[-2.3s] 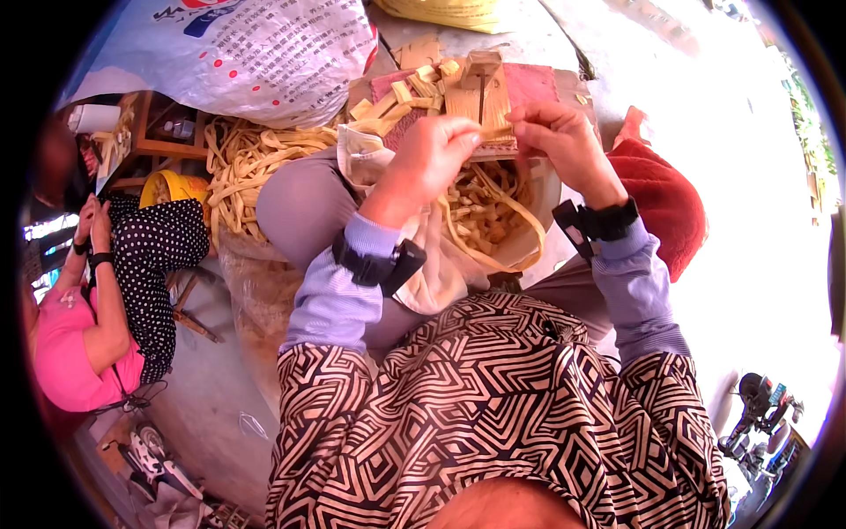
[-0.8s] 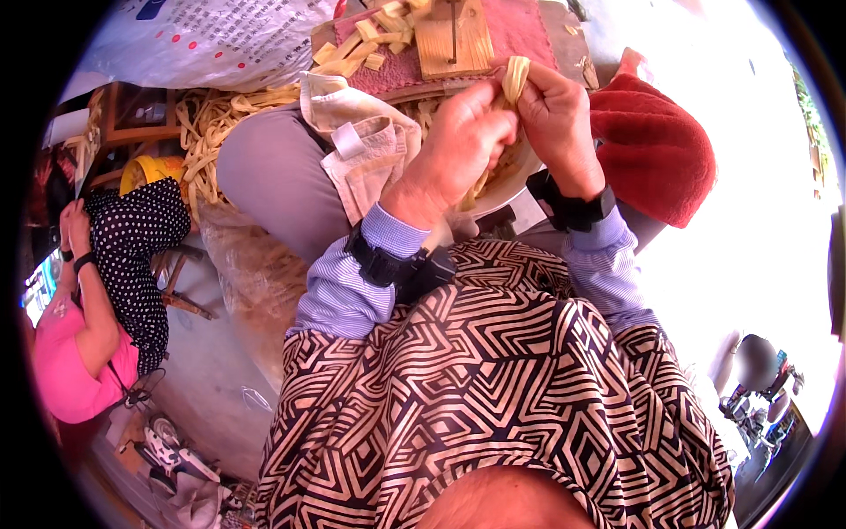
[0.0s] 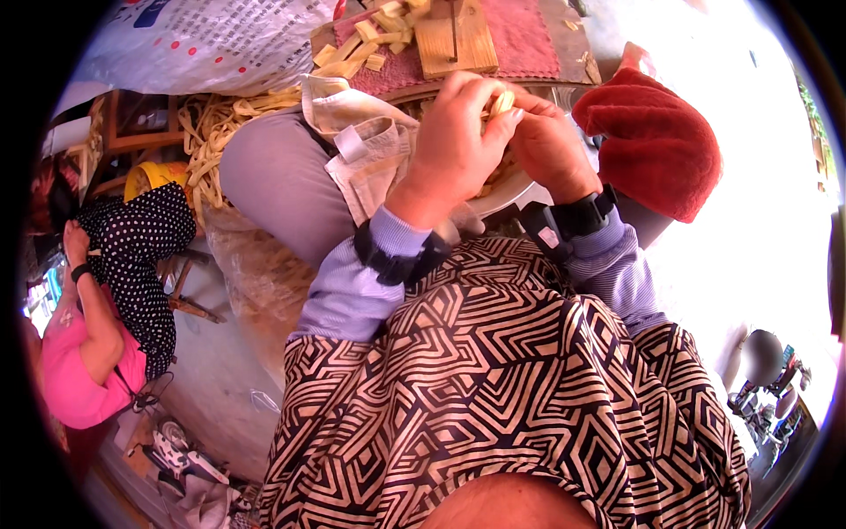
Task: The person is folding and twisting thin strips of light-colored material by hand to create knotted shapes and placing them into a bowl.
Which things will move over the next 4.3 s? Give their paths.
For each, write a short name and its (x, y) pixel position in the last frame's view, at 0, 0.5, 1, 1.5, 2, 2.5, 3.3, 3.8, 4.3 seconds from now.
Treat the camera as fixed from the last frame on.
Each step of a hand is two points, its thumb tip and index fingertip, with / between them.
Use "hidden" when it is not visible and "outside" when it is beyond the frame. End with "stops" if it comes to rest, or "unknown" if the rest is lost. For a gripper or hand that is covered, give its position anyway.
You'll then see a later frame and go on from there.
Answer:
long pale yellow tofu-skin strip: (502, 102) (496, 122) (495, 117) (496, 123) (457, 44) (461, 161) (507, 87) (503, 105) (480, 129)
left hand: (509, 111)/(504, 90) (480, 136)/(494, 149) (468, 119)/(457, 125) (486, 125)/(478, 145) (436, 39)/(438, 44) (478, 80)/(492, 90) (506, 116)/(517, 109) (506, 112)/(506, 93) (463, 144)/(462, 155)
right hand: (498, 103)/(481, 99) (511, 103)/(510, 88) (516, 127)/(530, 138) (516, 126)/(527, 134) (487, 35)/(485, 34) (461, 68)/(472, 68) (505, 88)/(504, 75) (496, 107)/(484, 96) (512, 124)/(514, 72)

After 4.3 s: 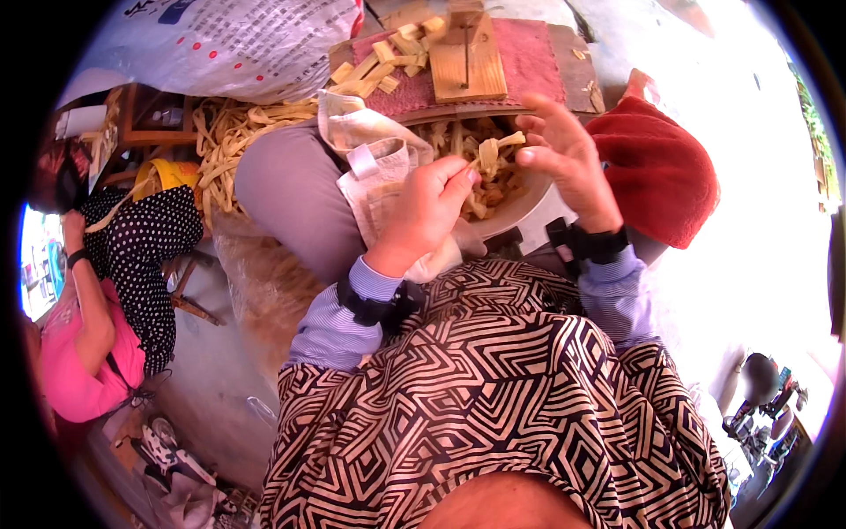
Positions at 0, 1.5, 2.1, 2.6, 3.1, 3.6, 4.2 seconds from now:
long pale yellow tofu-skin strip: (488, 156) (447, 79) (522, 128) (510, 123) (515, 115) (469, 142) (471, 78)
left hand: (471, 170)/(469, 180) (435, 76)/(431, 78) (495, 100)/(507, 125) (487, 131)/(496, 123) (504, 118)/(494, 105) (452, 159)/(456, 165) (441, 85)/(445, 92)
right hand: (518, 153)/(522, 102) (492, 84)/(488, 75) (496, 115)/(469, 129) (503, 129)/(508, 126) (509, 132)/(508, 116) (521, 148)/(526, 108) (507, 78)/(500, 80)

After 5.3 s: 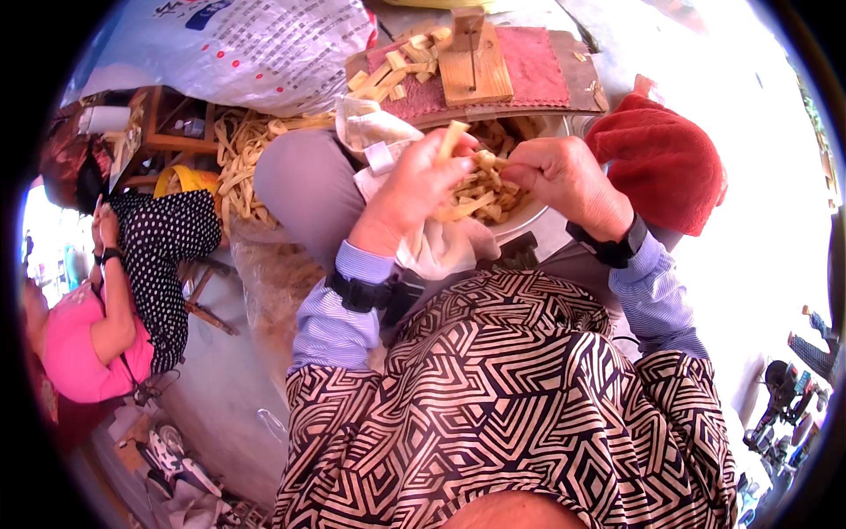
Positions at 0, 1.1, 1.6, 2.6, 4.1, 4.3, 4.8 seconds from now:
long pale yellow tofu-skin strip: (451, 140) (526, 131) (517, 106) (531, 110) (520, 101) (516, 105) (503, 121)
left hand: (471, 159)/(475, 152) (533, 158)/(542, 155) (503, 160)/(515, 152) (489, 107)/(499, 93) (514, 109)/(507, 102) (511, 105)/(512, 122) (482, 137)/(479, 127)
right hand: (511, 178)/(513, 161) (530, 140)/(519, 118) (519, 127)/(519, 136) (555, 107)/(526, 128) (512, 118)/(502, 111) (528, 106)/(522, 96) (520, 124)/(512, 105)

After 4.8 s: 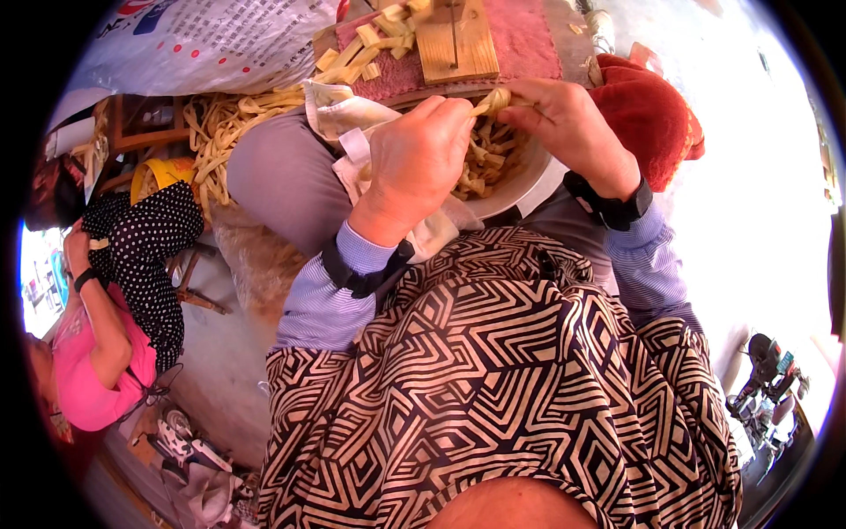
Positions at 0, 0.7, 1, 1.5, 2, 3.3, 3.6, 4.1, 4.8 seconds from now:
long pale yellow tofu-skin strip: (492, 102) (470, 91) (445, 81) (470, 92) (496, 111) (493, 104) (474, 119) (496, 84) (471, 47)
left hand: (468, 121)/(464, 109) (446, 109)/(461, 129) (439, 93)/(469, 100) (482, 110)/(493, 113) (489, 111)/(483, 109) (496, 120)/(492, 117) (443, 109)/(448, 120) (482, 90)/(481, 81) (447, 47)/(444, 43)
right hand: (510, 105)/(502, 83) (534, 78)/(532, 79) (504, 142)/(480, 111) (500, 142)/(495, 130) (511, 93)/(507, 103) (506, 117)/(497, 113) (530, 127)/(529, 123) (517, 91)/(517, 86) (497, 42)/(499, 40)

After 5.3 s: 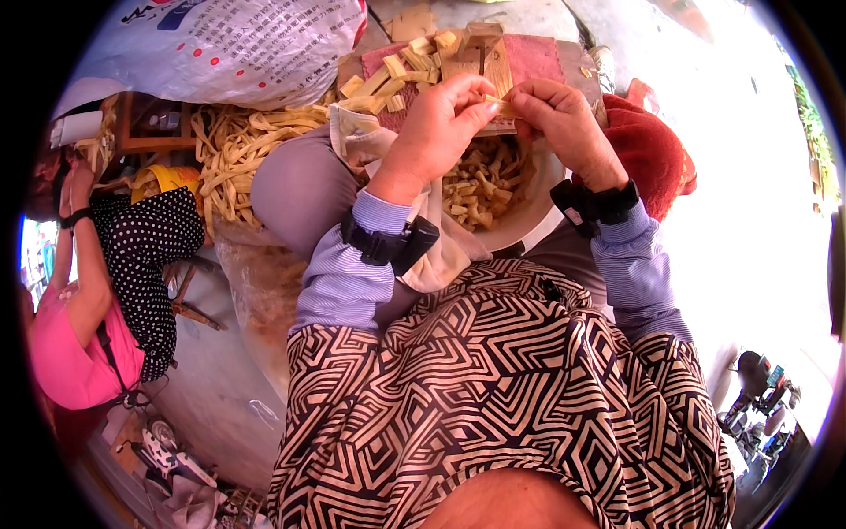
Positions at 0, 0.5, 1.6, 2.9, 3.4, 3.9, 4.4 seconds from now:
long pale yellow tofu-skin strip: hidden hidden hidden (386, 211) (422, 188) (432, 211) (408, 214)
left hand: (487, 98)/(492, 97) (481, 80)/(484, 83) (448, 70)/(440, 56) (147, 348)/(174, 362) (530, 231)/(536, 165) (354, 200)/(366, 197) (344, 252)/(348, 247)
right hand: (518, 95)/(507, 102) (518, 84)/(514, 81) (520, 170)/(518, 167) (736, 164)/(739, 148) (582, 201)/(586, 196) (627, 233)/(625, 236) (514, 181)/(513, 175)

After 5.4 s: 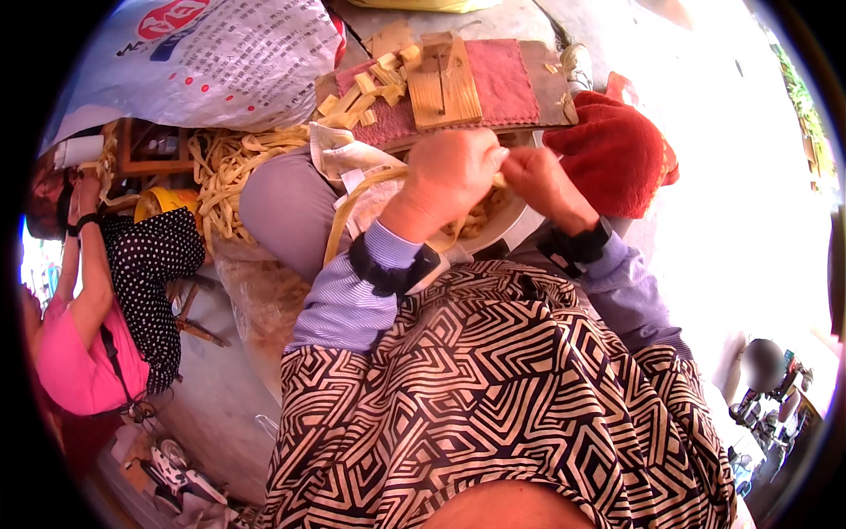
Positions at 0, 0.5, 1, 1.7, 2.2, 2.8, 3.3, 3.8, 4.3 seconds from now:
long pale yellow tofu-skin strip: (364, 189) (505, 115) (500, 137) (492, 159) (488, 141) (449, 94) (432, 118) (496, 169) (493, 154)
left hand: (500, 150)/(488, 154) (501, 135)/(512, 132) (483, 147)/(488, 135) (484, 176)/(486, 184) (468, 154)/(472, 145) (423, 99)/(422, 104) (424, 117)/(424, 128) (476, 139)/(488, 152) (488, 172)/(493, 171)
right hand: (494, 166)/(498, 183) (504, 119)/(496, 103) (494, 136)/(475, 144) (524, 120)/(519, 112) (501, 152)/(488, 138) (481, 93)/(477, 90) (482, 117)/(478, 108) (474, 156)/(461, 173) (497, 149)/(494, 141)

